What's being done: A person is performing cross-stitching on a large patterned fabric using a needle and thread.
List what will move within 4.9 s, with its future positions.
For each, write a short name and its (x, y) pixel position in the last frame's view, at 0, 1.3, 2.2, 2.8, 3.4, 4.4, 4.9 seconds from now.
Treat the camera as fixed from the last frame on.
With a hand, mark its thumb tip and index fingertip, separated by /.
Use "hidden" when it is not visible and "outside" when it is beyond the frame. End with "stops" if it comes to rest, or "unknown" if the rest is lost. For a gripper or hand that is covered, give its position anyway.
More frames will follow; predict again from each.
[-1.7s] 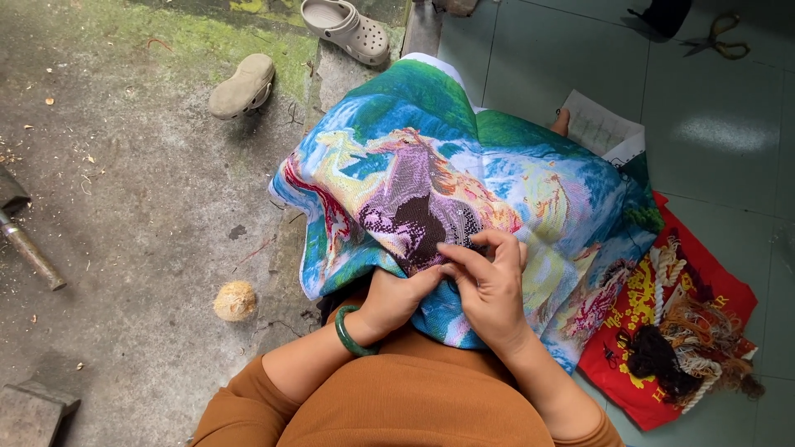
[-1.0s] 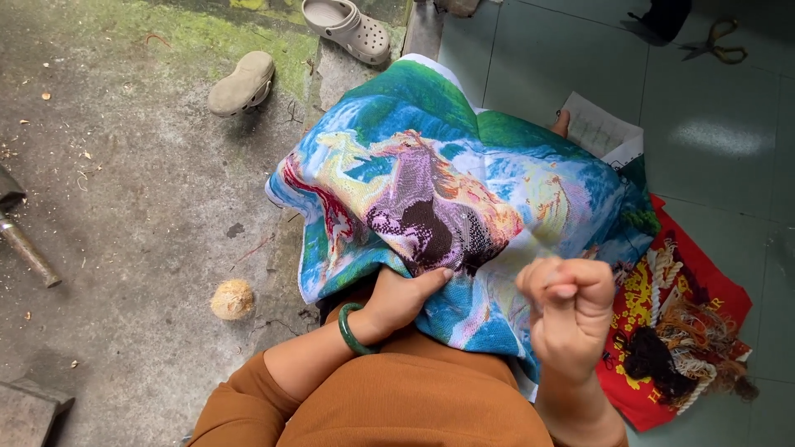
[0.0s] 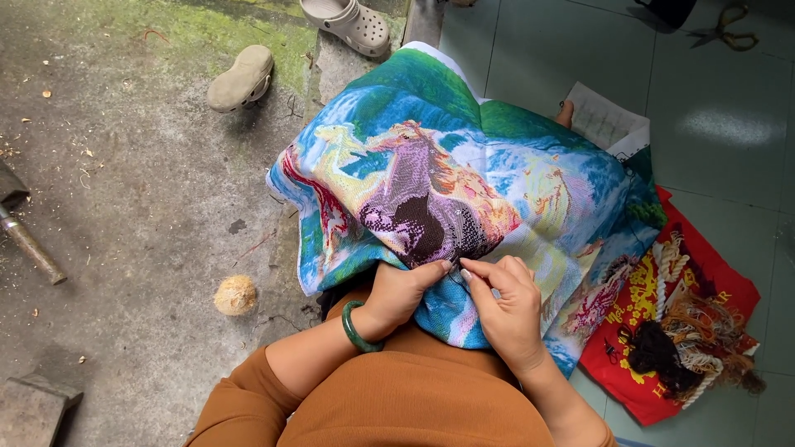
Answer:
needle with dark thread: (457, 264) (452, 264) (521, 264) (481, 270) (456, 263) stops
right hand: (465, 272)/(462, 261) (458, 264)/(458, 262) (545, 256)/(530, 256) (495, 266)/(487, 266) (471, 273)/(462, 261) (466, 266)/(460, 260) (458, 261)/(458, 261)

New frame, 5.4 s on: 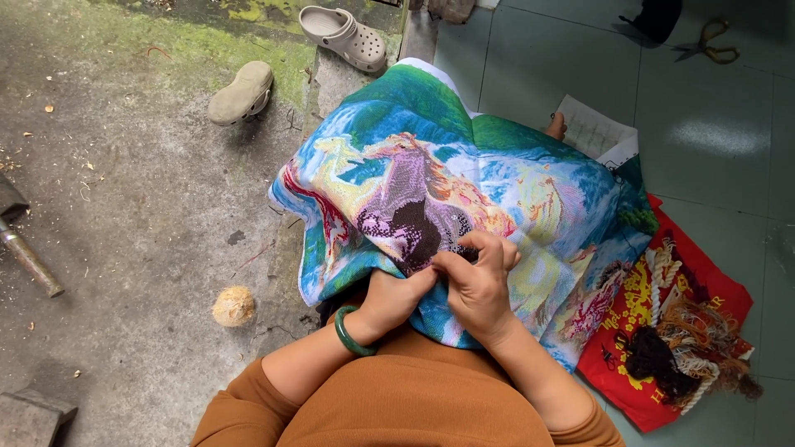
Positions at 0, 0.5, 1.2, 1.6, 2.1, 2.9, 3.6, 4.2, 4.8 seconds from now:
needle with dark thread: (432, 262) (464, 275) (453, 266) (452, 267) (451, 265) (448, 266) (513, 261) (465, 270) (455, 265)
left hand: (439, 272)/(428, 251) (446, 263)/(438, 245) (451, 266)/(434, 242) (451, 267)/(434, 244) (446, 257)/(430, 235) (443, 255)/(428, 233) (444, 266)/(431, 247) (454, 265)/(439, 243) (451, 266)/(436, 241)
right hand: (431, 265)/(436, 264) (472, 275)/(466, 284) (464, 276)/(455, 266) (467, 276)/(457, 265) (462, 272)/(457, 264) (453, 265)/(456, 266) (536, 255)/(520, 260) (479, 270)/(469, 267) (466, 274)/(457, 262)

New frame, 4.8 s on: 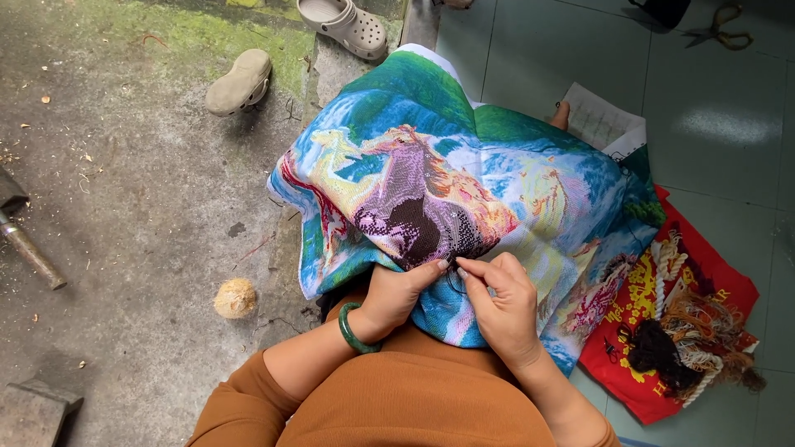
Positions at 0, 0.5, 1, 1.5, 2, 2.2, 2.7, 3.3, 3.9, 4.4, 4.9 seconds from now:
needle with dark thread: (455, 262) (452, 261) (453, 261) (453, 261) (454, 260) (454, 261) (453, 261) (450, 260) (450, 261) (429, 253) (507, 258)
left hand: (451, 263)/(435, 237) (448, 261)/(433, 237) (448, 263)/(436, 240) (447, 263)/(432, 240) (451, 260)/(437, 235) (450, 260)/(436, 235) (448, 262)/(434, 235) (443, 248)/(427, 227) (441, 250)/(427, 228) (437, 262)/(429, 239) (446, 268)/(434, 246)
right hand: (466, 271)/(457, 259) (465, 268)/(457, 256) (466, 267)/(458, 257) (465, 268)/(457, 259) (468, 268)/(458, 258) (466, 269)/(458, 258) (463, 268)/(457, 259) (460, 266)/(457, 260) (454, 258)/(455, 259) (436, 261)/(432, 243) (527, 254)/(512, 261)

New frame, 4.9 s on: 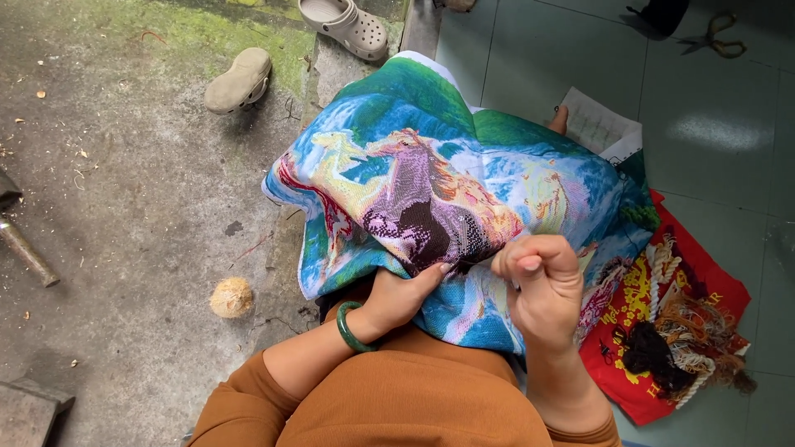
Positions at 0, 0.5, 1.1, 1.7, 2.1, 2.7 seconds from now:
needle with dark thread: (513, 260) (492, 263) (460, 264) (492, 265) (467, 246) (452, 260)
right hand: (533, 256)/(517, 262) (501, 260)/(495, 253) (470, 272)/(465, 262) (512, 266)/(507, 261) (482, 248)/(478, 242) (463, 264)/(460, 254)

